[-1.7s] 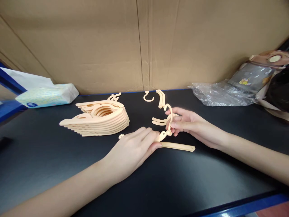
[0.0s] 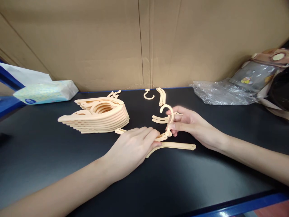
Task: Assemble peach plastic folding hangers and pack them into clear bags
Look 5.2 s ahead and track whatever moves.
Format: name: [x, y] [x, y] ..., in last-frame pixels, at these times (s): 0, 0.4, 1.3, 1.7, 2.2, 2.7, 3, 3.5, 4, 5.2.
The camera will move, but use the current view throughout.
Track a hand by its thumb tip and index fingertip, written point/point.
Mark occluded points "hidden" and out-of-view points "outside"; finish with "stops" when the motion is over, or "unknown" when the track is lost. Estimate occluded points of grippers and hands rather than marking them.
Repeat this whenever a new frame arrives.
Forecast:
peach plastic hanger hook: [173, 117] [174, 116] [170, 116] [173, 115] [175, 113] [174, 115] [173, 115] [173, 115] [172, 116] [160, 118]
peach curved hanger arm: [149, 136] [149, 136] [149, 137] [149, 137] [149, 138] [149, 138] [150, 138] [150, 138] [150, 138] [139, 152]
peach curved hanger arm: [171, 145] [171, 145] [171, 145] [171, 145] [171, 145] [171, 145] [171, 145] [171, 145] [171, 145] [166, 150]
right hand: [167, 126]/[166, 116] [165, 125]/[170, 116] [168, 123]/[163, 109] [168, 124]/[167, 108] [168, 123]/[170, 107] [167, 124]/[169, 110] [167, 125]/[168, 110] [166, 125]/[169, 111] [166, 128]/[167, 113] [165, 152]/[163, 151]

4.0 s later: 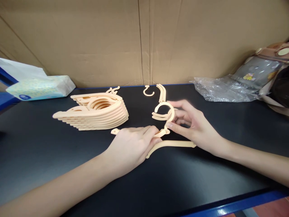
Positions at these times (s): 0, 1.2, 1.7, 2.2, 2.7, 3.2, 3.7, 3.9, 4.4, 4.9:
peach plastic hanger hook: [173, 113] [160, 115] [156, 111] [159, 116] [159, 117] [159, 118] [159, 117] [160, 118] [164, 119] [165, 120]
peach curved hanger arm: [149, 135] [138, 150] [133, 147] [134, 151] [132, 153] [134, 155] [137, 153] [138, 153] [141, 152] [142, 153]
peach curved hanger arm: [171, 143] [166, 148] [175, 142] [175, 137] [176, 135] [177, 139] [177, 143] stops
left hand: [160, 137]/[151, 141] [160, 137]/[155, 143] [156, 131]/[158, 132] [158, 128]/[162, 134] [159, 130]/[161, 136] [164, 136]/[160, 145] [162, 134]/[160, 145] [161, 136]/[161, 146] [162, 135]/[161, 151] [162, 135]/[158, 157]
right hand: [166, 125]/[167, 109] [164, 150]/[162, 149] [174, 135]/[166, 141] [166, 142]/[168, 139] [166, 138]/[172, 138] [165, 145]/[170, 142] [166, 148]/[166, 143] [165, 148]/[167, 144] [166, 148]/[167, 147] [166, 147]/[168, 146]

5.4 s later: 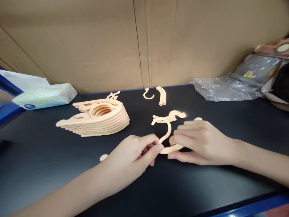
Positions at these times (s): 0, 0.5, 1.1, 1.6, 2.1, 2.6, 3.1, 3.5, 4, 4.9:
peach plastic hanger hook: [169, 127] [171, 129] [169, 126] [164, 126] [163, 130] [164, 137] [173, 134] [175, 132] [177, 132] [179, 133]
peach curved hanger arm: [133, 157] [131, 152] [132, 152] [134, 153] [145, 158] [169, 169] [181, 151] [186, 147] [187, 144] [188, 144]
peach curved hanger arm: [179, 145] [180, 139] [172, 131] [170, 133] [171, 135] [172, 136] [176, 127] [179, 126] [180, 125] [181, 127]
left hand: [162, 147]/[154, 162] [161, 151]/[152, 158] [160, 149]/[149, 156] [170, 161]/[152, 160] [166, 167]/[160, 164] [167, 172]/[173, 160] [161, 157]/[161, 159] [160, 154]/[168, 152] [162, 154]/[170, 145] [164, 153]/[168, 135]
right hand: [169, 154]/[177, 148] [168, 155]/[179, 139] [176, 144]/[176, 142] [172, 143]/[170, 139] [170, 147]/[171, 144] [175, 143]/[177, 145] [182, 127]/[185, 131] [184, 120]/[184, 120] [183, 119]/[188, 118] [181, 118]/[185, 119]

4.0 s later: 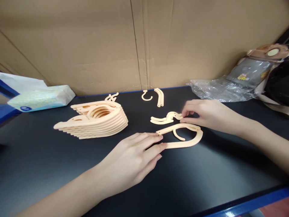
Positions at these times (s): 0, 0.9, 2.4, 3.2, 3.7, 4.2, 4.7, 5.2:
peach plastic hanger hook: [175, 133] [176, 134] [170, 130] [168, 127] [170, 121] [169, 119] [168, 121] [168, 122]
peach curved hanger arm: [184, 145] [185, 145] [174, 149] [171, 148] [171, 140] [172, 141] [171, 144] [172, 144]
peach curved hanger arm: [178, 126] [179, 128] [170, 123] [171, 119] [173, 113] [173, 111] [172, 112] [173, 114]
peach notched hanger end piece: [167, 118] [165, 119] [150, 143] [143, 136] [147, 141] [149, 144] [150, 149] [151, 149]
left hand: [160, 154]/[168, 146] [161, 154]/[166, 136] [150, 145]/[149, 151] [145, 135]/[143, 141] [145, 143]/[143, 152] [151, 143]/[147, 155] [162, 153]/[148, 157] [163, 152]/[147, 155]
right hand: [181, 120]/[185, 119] [179, 119]/[182, 120] [175, 147]/[179, 152] [175, 146]/[172, 150] [168, 142]/[168, 141] [168, 145]/[169, 142] [166, 149]/[167, 147] [167, 149]/[167, 146]

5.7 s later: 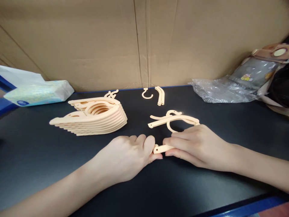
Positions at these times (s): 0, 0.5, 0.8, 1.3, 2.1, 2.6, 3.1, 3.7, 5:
peach curved hanger arm: [174, 118] [173, 117] [174, 115] [174, 118] [173, 115] [174, 112] [173, 114] [173, 114] [172, 120]
peach notched hanger end piece: [152, 151] [150, 149] [149, 150] [151, 153] [146, 155] [145, 150] [149, 152] [150, 153] [151, 150]
left hand: [160, 154]/[143, 155] [162, 152]/[144, 154] [162, 153]/[143, 155] [160, 153]/[143, 156] [165, 164]/[140, 161] [161, 163]/[140, 157] [163, 159]/[143, 158] [163, 158]/[144, 160] [157, 152]/[143, 156]
right hand: [170, 151]/[168, 150] [167, 149]/[167, 148] [167, 150]/[167, 146] [168, 151]/[166, 149] [168, 156]/[166, 147] [169, 152]/[163, 143] [169, 153]/[162, 144] [169, 154]/[163, 146] [167, 151]/[162, 149]

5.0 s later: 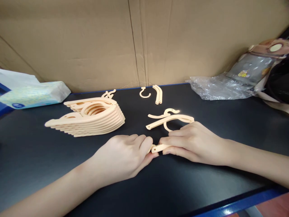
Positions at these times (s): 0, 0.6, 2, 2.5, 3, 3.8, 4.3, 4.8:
peach plastic hanger hook: [165, 125] [164, 123] [164, 119] [169, 114] [172, 111] [166, 114] [164, 119] [161, 132]
peach curved hanger arm: [170, 145] [168, 146] [172, 152] [175, 145] [173, 143] [171, 149] [170, 147] [166, 147]
peach curved hanger arm: [170, 118] [169, 114] [167, 111] [172, 107] [176, 104] [172, 108] [169, 112] [166, 125]
peach notched hanger end piece: [149, 149] [149, 152] [124, 149] [155, 127] [160, 129] [167, 143] [160, 143] [156, 134]
left hand: [156, 151]/[142, 155] [159, 154]/[147, 155] [146, 166]/[149, 168] [146, 145]/[162, 144] [144, 143]/[158, 145] [153, 158]/[164, 153] [149, 150]/[163, 143] [146, 137]/[148, 134]
right hand: [165, 149]/[161, 148] [164, 150]/[160, 144] [179, 119]/[170, 121] [177, 114]/[174, 115] [179, 111]/[177, 112] [174, 115]/[173, 117] [174, 121]/[172, 124] [169, 134]/[171, 136]

